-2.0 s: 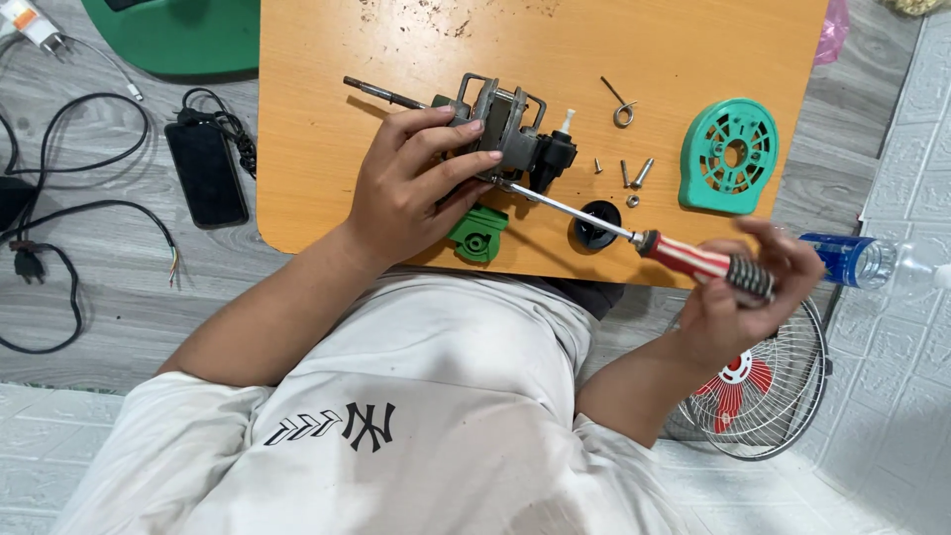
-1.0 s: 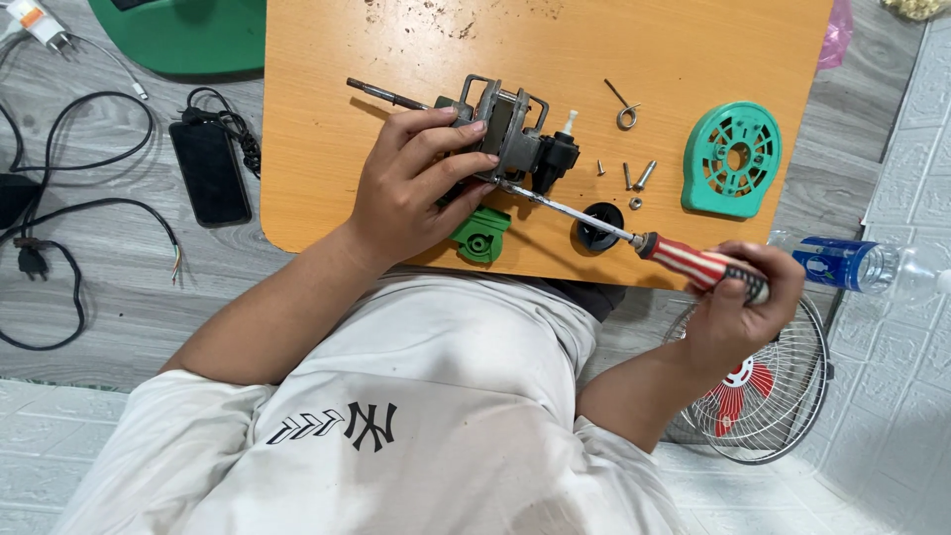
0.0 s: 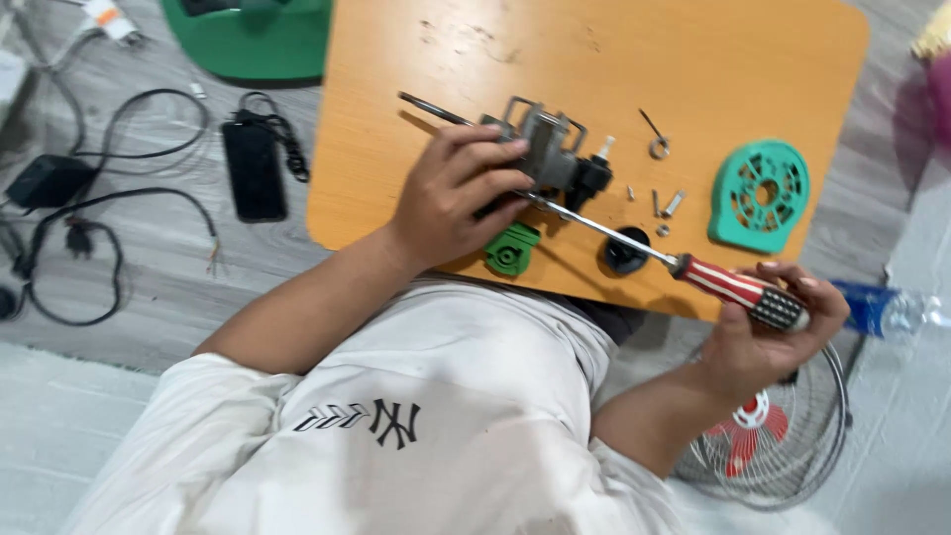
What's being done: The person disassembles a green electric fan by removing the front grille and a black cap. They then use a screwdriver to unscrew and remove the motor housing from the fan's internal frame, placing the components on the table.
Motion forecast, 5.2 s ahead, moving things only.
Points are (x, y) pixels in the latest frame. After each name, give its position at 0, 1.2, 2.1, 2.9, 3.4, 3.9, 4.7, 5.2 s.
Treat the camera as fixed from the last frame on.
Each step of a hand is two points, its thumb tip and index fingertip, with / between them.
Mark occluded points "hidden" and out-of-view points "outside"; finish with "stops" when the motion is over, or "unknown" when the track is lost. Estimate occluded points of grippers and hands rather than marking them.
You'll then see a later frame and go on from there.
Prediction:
red and white striped screwdriver: (681, 267) (671, 257) (678, 266) (672, 262) (667, 268) (692, 278) (675, 253) (662, 237)
left hand: (524, 198)/(525, 181) (496, 213)/(499, 159) (511, 192)/(520, 176) (513, 193)/(518, 174) (524, 192)/(522, 174) (531, 192)/(538, 186) (536, 187)/(528, 183) (535, 188)/(529, 183)
right hand: (741, 311)/(812, 288) (740, 289)/(787, 277) (745, 309)/(817, 307) (769, 328)/(790, 284) (727, 315)/(772, 314) (771, 318)/(808, 313) (753, 272)/(774, 267) (742, 256)/(762, 255)

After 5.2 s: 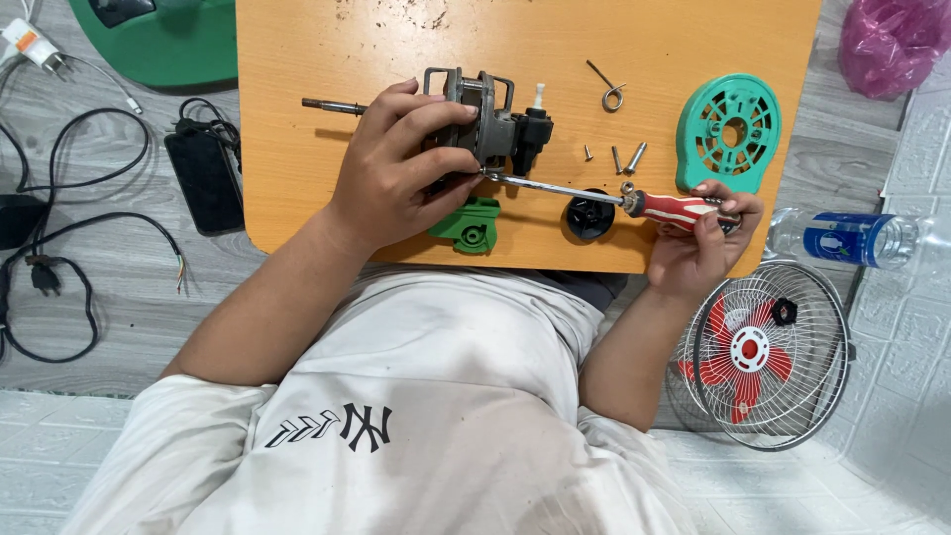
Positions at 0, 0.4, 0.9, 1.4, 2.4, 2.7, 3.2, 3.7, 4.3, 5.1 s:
right hand: (709, 211)/(730, 207) (707, 214)/(728, 208) (701, 195)/(720, 186) (694, 209)/(723, 197) (707, 195)/(720, 187) (708, 211)/(726, 205) stops

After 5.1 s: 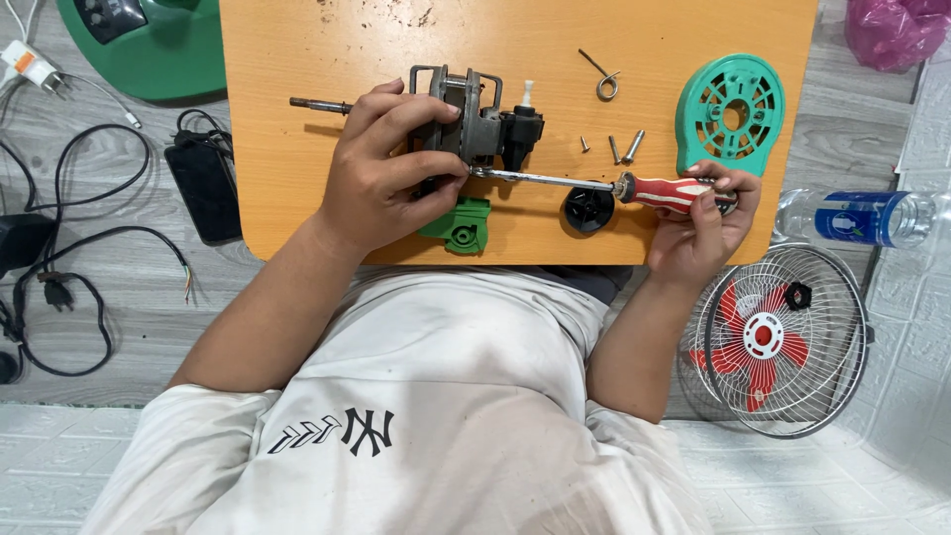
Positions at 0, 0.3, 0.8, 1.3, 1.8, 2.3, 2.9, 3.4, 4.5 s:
red and white striped screwdriver: (618, 187) (616, 184) (615, 183) (614, 180) (615, 183) (619, 202) (613, 211) (616, 212) (650, 221)
left hand: (464, 175)/(462, 175) (463, 175)/(460, 175) (461, 173)/(457, 176) (461, 173)/(458, 175) (462, 173)/(459, 173) (458, 175)/(452, 175) (463, 179)/(450, 175) (460, 177)/(454, 167) (468, 178)/(480, 163)
right hand: (705, 191)/(725, 186) (700, 184)/(719, 175) (701, 174)/(716, 163) (701, 172)/(715, 162) (702, 176)/(718, 167) (695, 226)/(749, 198) (717, 227)/(717, 201) (688, 250)/(743, 218) (730, 259)/(764, 242)

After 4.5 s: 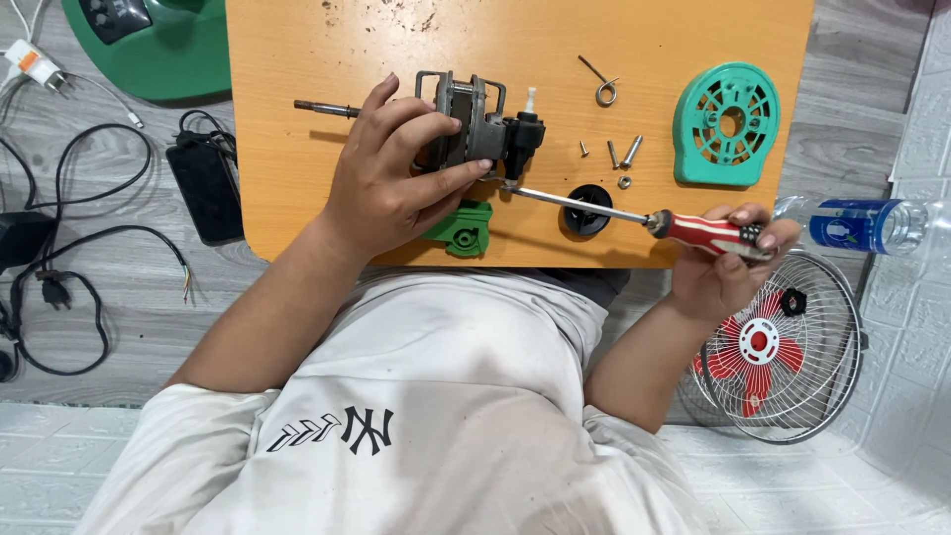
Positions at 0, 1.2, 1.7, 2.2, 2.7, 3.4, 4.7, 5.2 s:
red and white striped screwdriver: (652, 223) (676, 220) (667, 224) (665, 223) (660, 220) (673, 221) stops
metal fan motor with shaft and green bracket: (458, 126) (463, 113) stops
left hand: (472, 178)/(484, 164) (458, 167)/(466, 161) (465, 163)/(464, 162) (465, 163)/(477, 153) (475, 162)/(481, 148) (478, 158)/(479, 157) (481, 163)/(482, 161) (488, 165)/(489, 157)
right hand: (732, 262)/(766, 245) (747, 229)/(761, 205) (742, 231)/(757, 209) (739, 232)/(756, 209) (738, 228)/(756, 205) (750, 227)/(764, 204) (756, 227)/(771, 200) (755, 225)/(771, 201)

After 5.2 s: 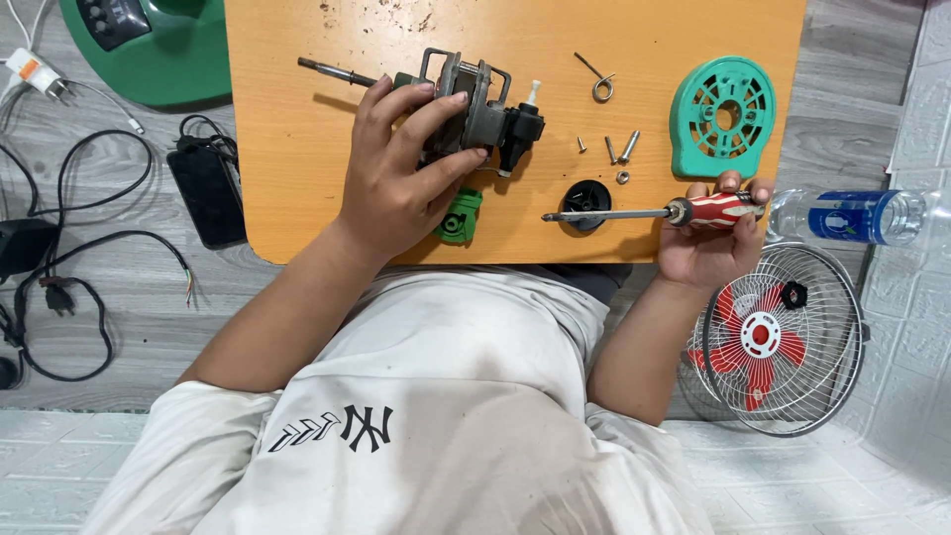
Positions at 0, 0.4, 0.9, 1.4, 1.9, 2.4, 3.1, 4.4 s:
left hand: (480, 162)/(480, 153) (483, 160)/(482, 146) (476, 149)/(471, 146) (480, 145)/(475, 147) (489, 146)/(479, 146) (506, 134)/(486, 137) (510, 113)/(497, 136) (500, 137)/(509, 107)

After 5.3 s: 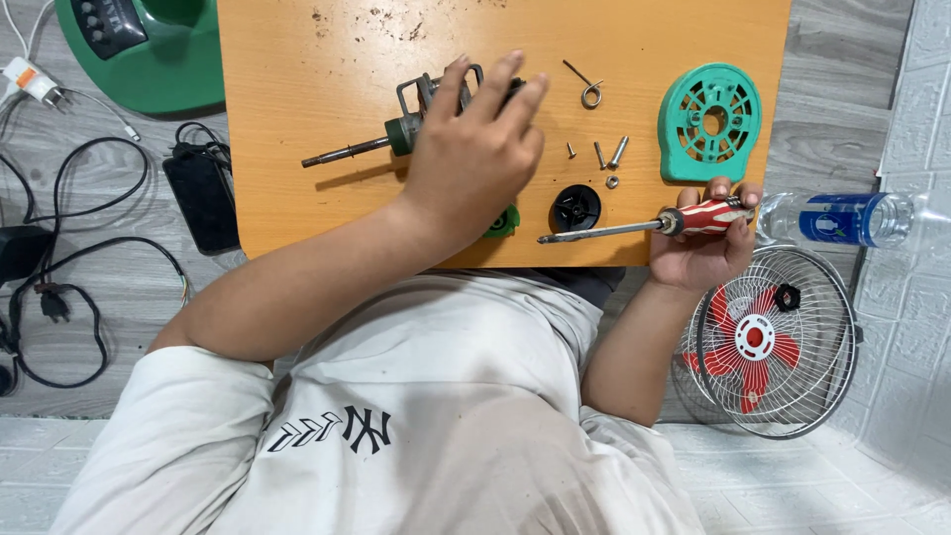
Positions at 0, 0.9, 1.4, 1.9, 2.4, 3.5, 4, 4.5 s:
red and white striped screwdriver: (663, 223) (730, 238) (726, 235) (721, 231) (730, 222) (726, 208) (711, 217) (690, 204)
round black cap: (575, 210) (575, 210) (580, 232) (583, 196) (577, 189) stops
left hand: (521, 130)/(515, 136) (566, 148)/(555, 159) (576, 252)/(575, 218) (564, 222)/(565, 208) (198, 209)/(161, 172) (284, 262)/(241, 245) (278, 261)/(248, 249) (278, 260)/(249, 246)
right hand: (740, 223)/(752, 198) (776, 229)/(783, 205) (776, 226)/(784, 202) (773, 224)/(779, 203) (769, 217)/(772, 197) (764, 202)/(760, 181) (760, 197)/(740, 175) (756, 195)/(736, 179)

